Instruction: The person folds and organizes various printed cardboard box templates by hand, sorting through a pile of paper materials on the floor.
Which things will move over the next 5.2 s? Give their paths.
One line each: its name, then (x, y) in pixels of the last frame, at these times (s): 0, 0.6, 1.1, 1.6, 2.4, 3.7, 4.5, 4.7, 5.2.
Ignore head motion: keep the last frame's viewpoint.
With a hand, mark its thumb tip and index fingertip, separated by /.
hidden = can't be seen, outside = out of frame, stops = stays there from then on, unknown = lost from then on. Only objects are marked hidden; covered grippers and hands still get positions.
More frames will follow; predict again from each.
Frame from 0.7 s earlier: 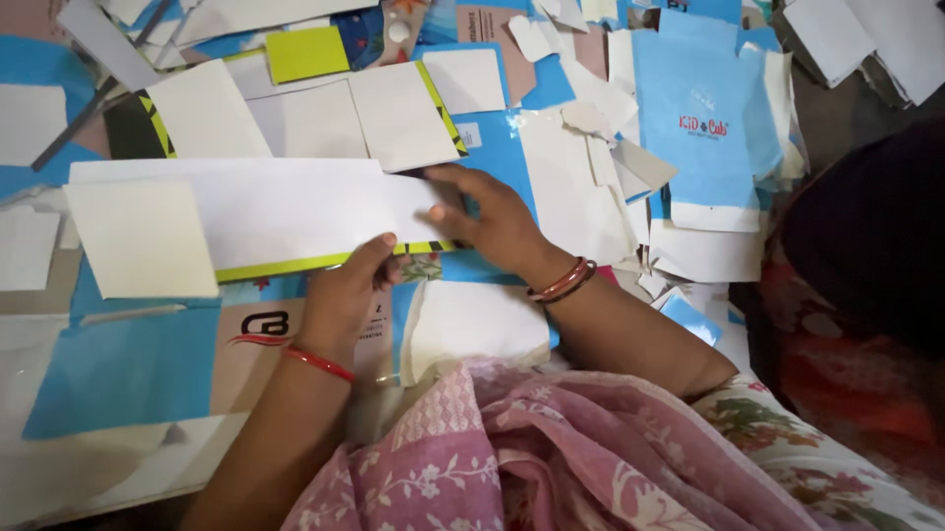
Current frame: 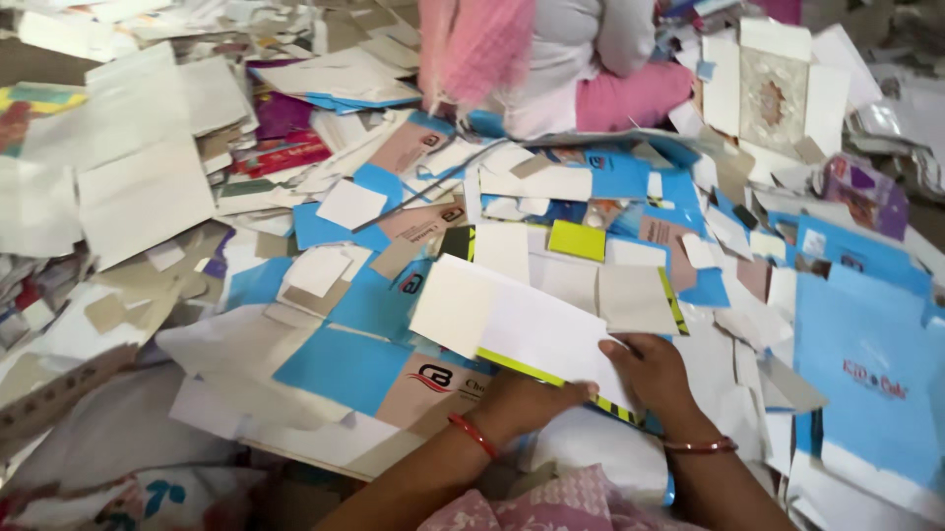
white box template with lime and black trim: (546, 302) (521, 307) (522, 314) (525, 315) (541, 311) (540, 311) (591, 308) (595, 304) (588, 312)
torn flap with lime and black pattern: hidden hidden hidden hidden (613, 396) (810, 524) (822, 502) stops
left hand: (593, 391)/(586, 358) (560, 358)/(555, 340) (570, 356)/(556, 353) (564, 353)/(555, 353) (568, 341)/(559, 347) (531, 328)/(520, 299) (579, 379)/(584, 302) (571, 348)/(579, 320) (572, 357)/(563, 327)
right hand: (605, 349)/(604, 344) (574, 363)/(579, 358) (575, 365)/(576, 360) (575, 370)/(588, 367) (599, 370)/(616, 371) (799, 468)/(815, 439) (585, 384)/(587, 349) (640, 402)/(624, 382) (627, 409)/(634, 395)

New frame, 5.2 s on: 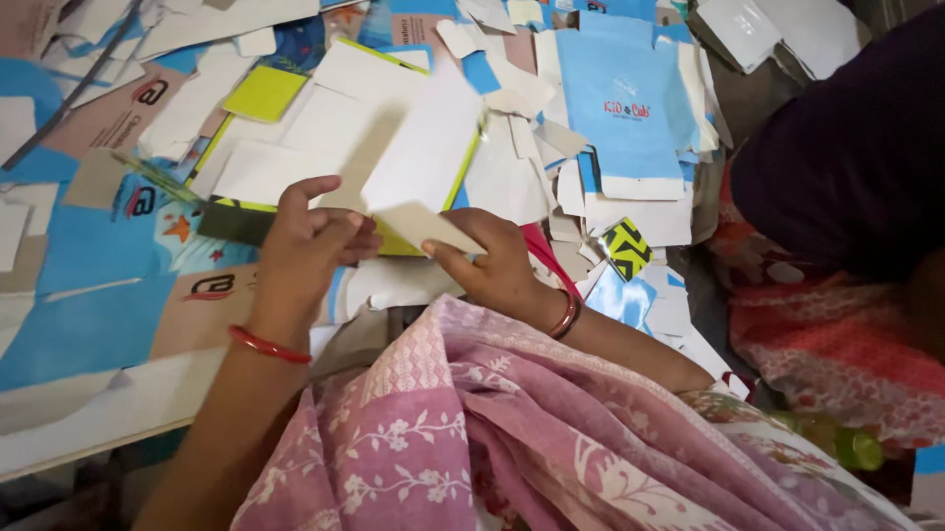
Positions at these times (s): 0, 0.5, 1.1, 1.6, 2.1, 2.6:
white box template with lime and black trim: (347, 155) (333, 147) (321, 154) (310, 163) (329, 165) (298, 159)
left hand: (354, 217)/(335, 186) (344, 236)/(346, 192) (370, 245)/(361, 234) (358, 228)/(354, 230) (344, 217)/(350, 226) (192, 208)/(225, 215)
right hand: (429, 247)/(434, 229) (416, 312)/(345, 245) (383, 255)/(388, 232) (371, 254)/(380, 237) (387, 249)/(414, 230) (371, 263)/(396, 239)

